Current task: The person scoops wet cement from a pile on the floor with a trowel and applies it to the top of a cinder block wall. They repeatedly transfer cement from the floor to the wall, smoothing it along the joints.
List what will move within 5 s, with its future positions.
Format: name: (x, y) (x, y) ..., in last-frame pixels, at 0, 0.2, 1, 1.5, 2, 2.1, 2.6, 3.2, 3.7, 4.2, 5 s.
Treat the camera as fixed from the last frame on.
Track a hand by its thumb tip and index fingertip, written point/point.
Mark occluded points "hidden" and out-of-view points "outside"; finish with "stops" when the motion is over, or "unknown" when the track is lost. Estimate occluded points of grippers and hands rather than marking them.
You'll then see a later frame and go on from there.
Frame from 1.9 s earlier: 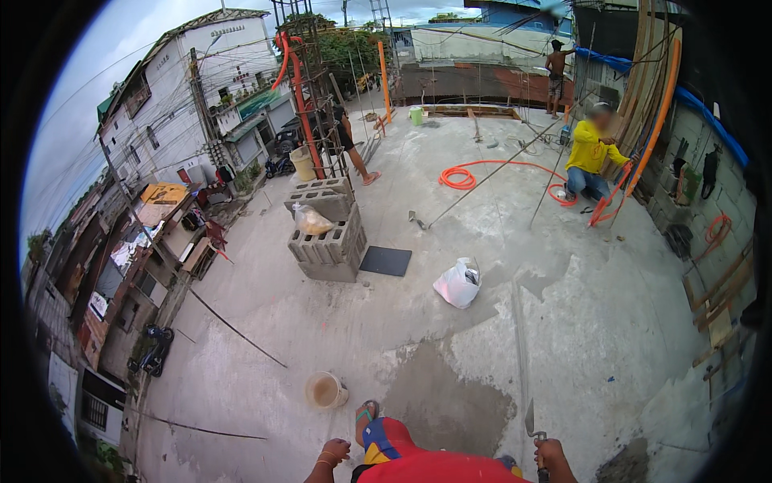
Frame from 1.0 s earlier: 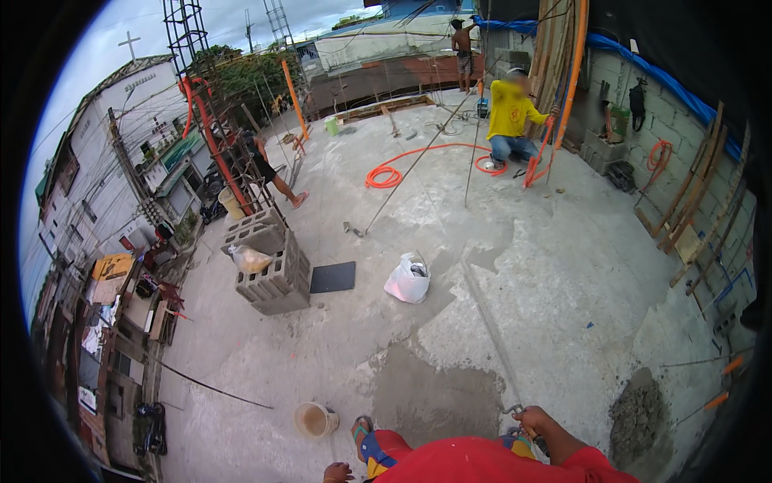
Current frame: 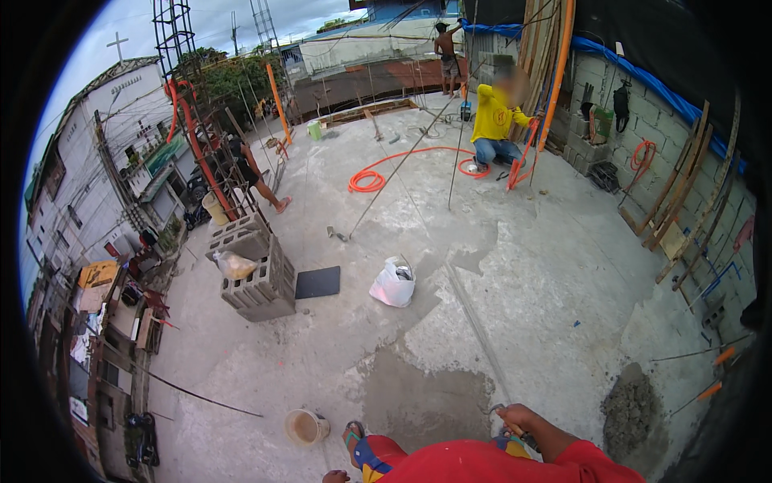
pointed metal trowel with wooden handle: (496, 409) (494, 411) (490, 410) (486, 417) (483, 419) (481, 420) (470, 407) (436, 460) (430, 433) (427, 417) (427, 361)
left hand: (342, 470)/(346, 472) (343, 471)/(346, 473) (344, 471)/(349, 473) (343, 471)/(347, 473) (341, 471)/(346, 473) (342, 472)/(346, 474) (329, 447)/(330, 445) (381, 425)/(383, 426) (384, 429)/(386, 430) (395, 428)/(397, 430) (395, 419)/(398, 421)
right hand: (497, 410)/(502, 420) (494, 411)/(499, 422) (489, 413)/(496, 422) (483, 418)/(494, 429) (478, 424)/(494, 433) (478, 424)/(493, 433) (472, 416)/(479, 414) (455, 457)/(454, 455) (445, 428)/(445, 427) (442, 409)/(442, 408) (442, 372)/(438, 369)

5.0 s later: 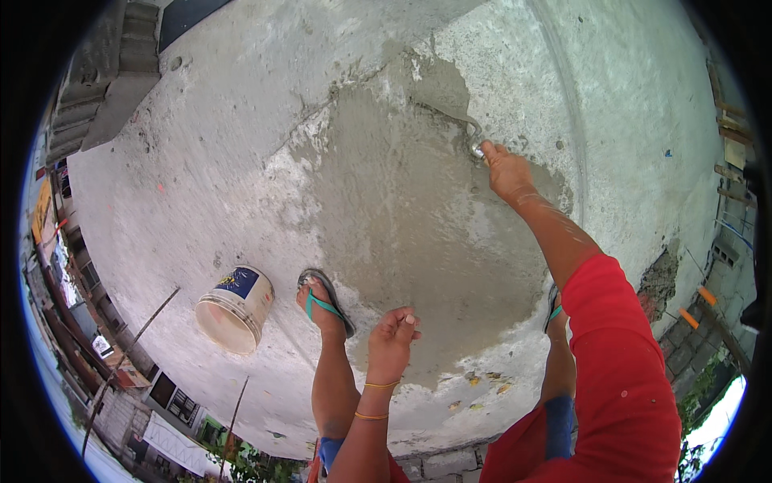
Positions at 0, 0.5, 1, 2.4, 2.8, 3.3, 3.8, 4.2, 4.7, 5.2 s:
pointed metal trowel with wooden handle: (463, 126) (456, 132) (476, 202) (503, 261) (390, 226) (445, 256) (511, 258) (513, 283) (569, 240) (533, 311)
left hand: (409, 316)/(412, 311) (416, 317)/(418, 311) (402, 315)/(406, 309) (421, 324)/(420, 320) (373, 312)/(376, 303) (370, 346)/(368, 334) (425, 376)/(421, 365) (433, 376)/(430, 366) (429, 375)/(425, 366) (424, 373)/(420, 364)
right hand: (498, 161)/(489, 152) (480, 175)/(470, 147) (504, 234)/(494, 208) (491, 297)/(507, 276) (395, 260)/(406, 259) (427, 283)/(433, 288) (500, 283)/(502, 285) (503, 297)/(502, 302) (551, 275)/(561, 262) (506, 331)/(523, 322)

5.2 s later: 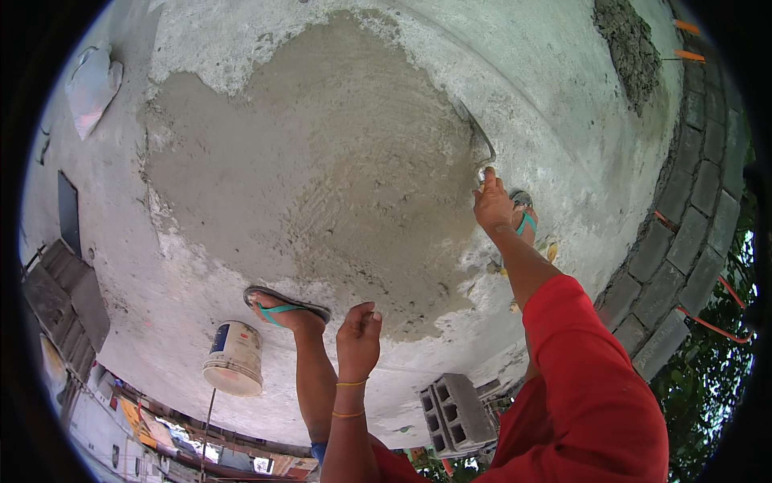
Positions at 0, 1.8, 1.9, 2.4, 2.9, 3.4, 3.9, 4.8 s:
pointed metal trowel with wooden handle: (487, 151) (488, 142) (483, 141) (395, 296) (385, 276) (326, 263) (302, 291) (403, 329)
left hand: (377, 316)/(372, 308) (464, 396)/(457, 387) (466, 388)/(459, 380) (465, 383)/(460, 371) (470, 381)/(462, 366) (471, 380)/(461, 366) (463, 387)/(453, 374) (404, 402)/(400, 395)
right hand: (475, 195)/(486, 171) (501, 191)/(498, 162) (496, 186)/(493, 157) (428, 315)/(414, 295) (425, 292)/(406, 277) (369, 267)/(348, 258) (343, 288)/(321, 283) (426, 348)/(424, 337)

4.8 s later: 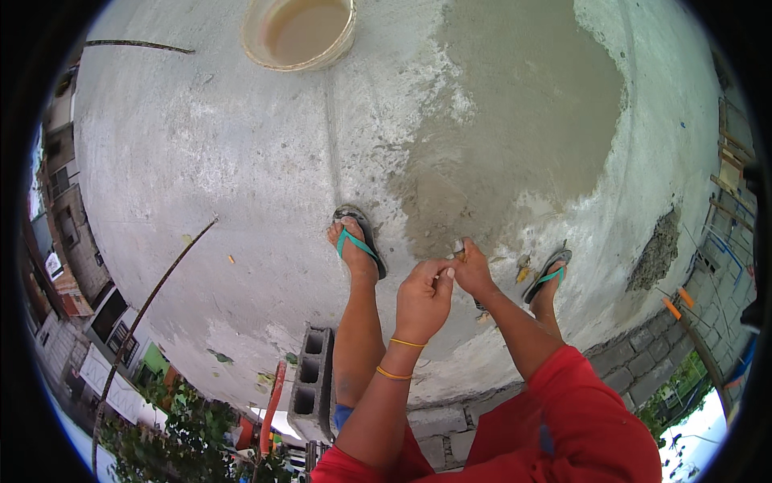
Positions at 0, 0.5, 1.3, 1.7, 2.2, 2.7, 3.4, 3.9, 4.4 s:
pointed metal trowel with wooden handle: (451, 222) (443, 243) (439, 298) (499, 254) (509, 238) (491, 217) (488, 250) (526, 211) (532, 253)
left hand: (449, 275)/(447, 263) (456, 283)/(451, 273) (450, 279)/(446, 274) (466, 284)/(461, 279) (474, 286)/(470, 279) (469, 280)/(466, 273) (484, 277)/(480, 272) (504, 285)/(499, 279) (507, 276)/(503, 273)
right hand: (451, 260)/(457, 250) (454, 265)/(456, 263) (464, 309)/(462, 305) (508, 276)/(506, 271) (507, 261)/(509, 259) (491, 241)/(492, 241) (495, 273)/(495, 270) (526, 233)/(525, 231) (524, 268)/(524, 269)

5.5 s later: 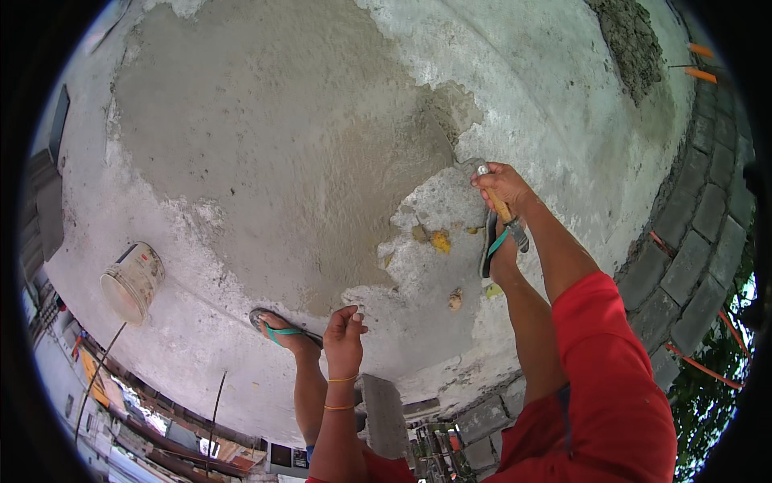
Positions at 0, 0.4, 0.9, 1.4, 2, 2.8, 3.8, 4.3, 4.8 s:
pointed metal trowel with wooden handle: (458, 157) (460, 149) (421, 128) (466, 170) (497, 125) (567, 111) (607, 94) (632, 92) (668, 90)
left hand: (357, 315)/(357, 309) (410, 371)/(405, 360) (573, 330)/(563, 312) (551, 308)/(536, 294) (571, 269)/(554, 253) (590, 260)/(575, 245) (599, 277)/(584, 265) (719, 213)/(712, 190) (703, 143)/(695, 146)
right hand: (472, 182)/(474, 180) (481, 176)/(481, 174) (438, 158)/(446, 156) (497, 191)/(498, 185) (523, 145)/(525, 137) (580, 137)/(581, 133) (620, 118)/(618, 114) (642, 111)/(641, 113) (669, 111)/(668, 112)

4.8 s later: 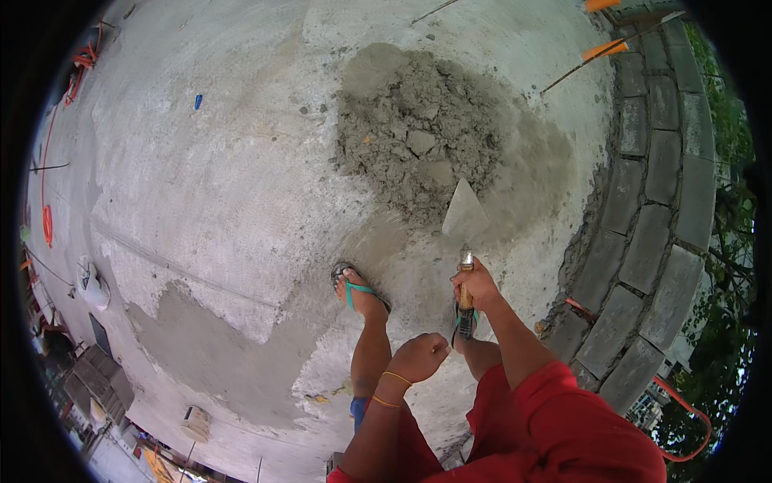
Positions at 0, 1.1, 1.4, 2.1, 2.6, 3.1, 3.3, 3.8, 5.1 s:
pointed metal trowel with wooden handle: (464, 229) (494, 152) (480, 201) (522, 170) (503, 238) (474, 203) (476, 219) (481, 231) (492, 255)
left hand: (446, 349)/(444, 347) (481, 315)/(472, 304) (476, 312)/(466, 303) (475, 308)/(465, 296) (470, 308)/(462, 298) stops
right hand: (452, 276)/(460, 268) (494, 185)/(496, 193) (484, 212)/(486, 233) (528, 204)/(531, 197) (503, 269)/(506, 262) (467, 224)/(471, 221) (472, 236)/(482, 230) (481, 250)/(475, 263) (481, 269)/(480, 279)

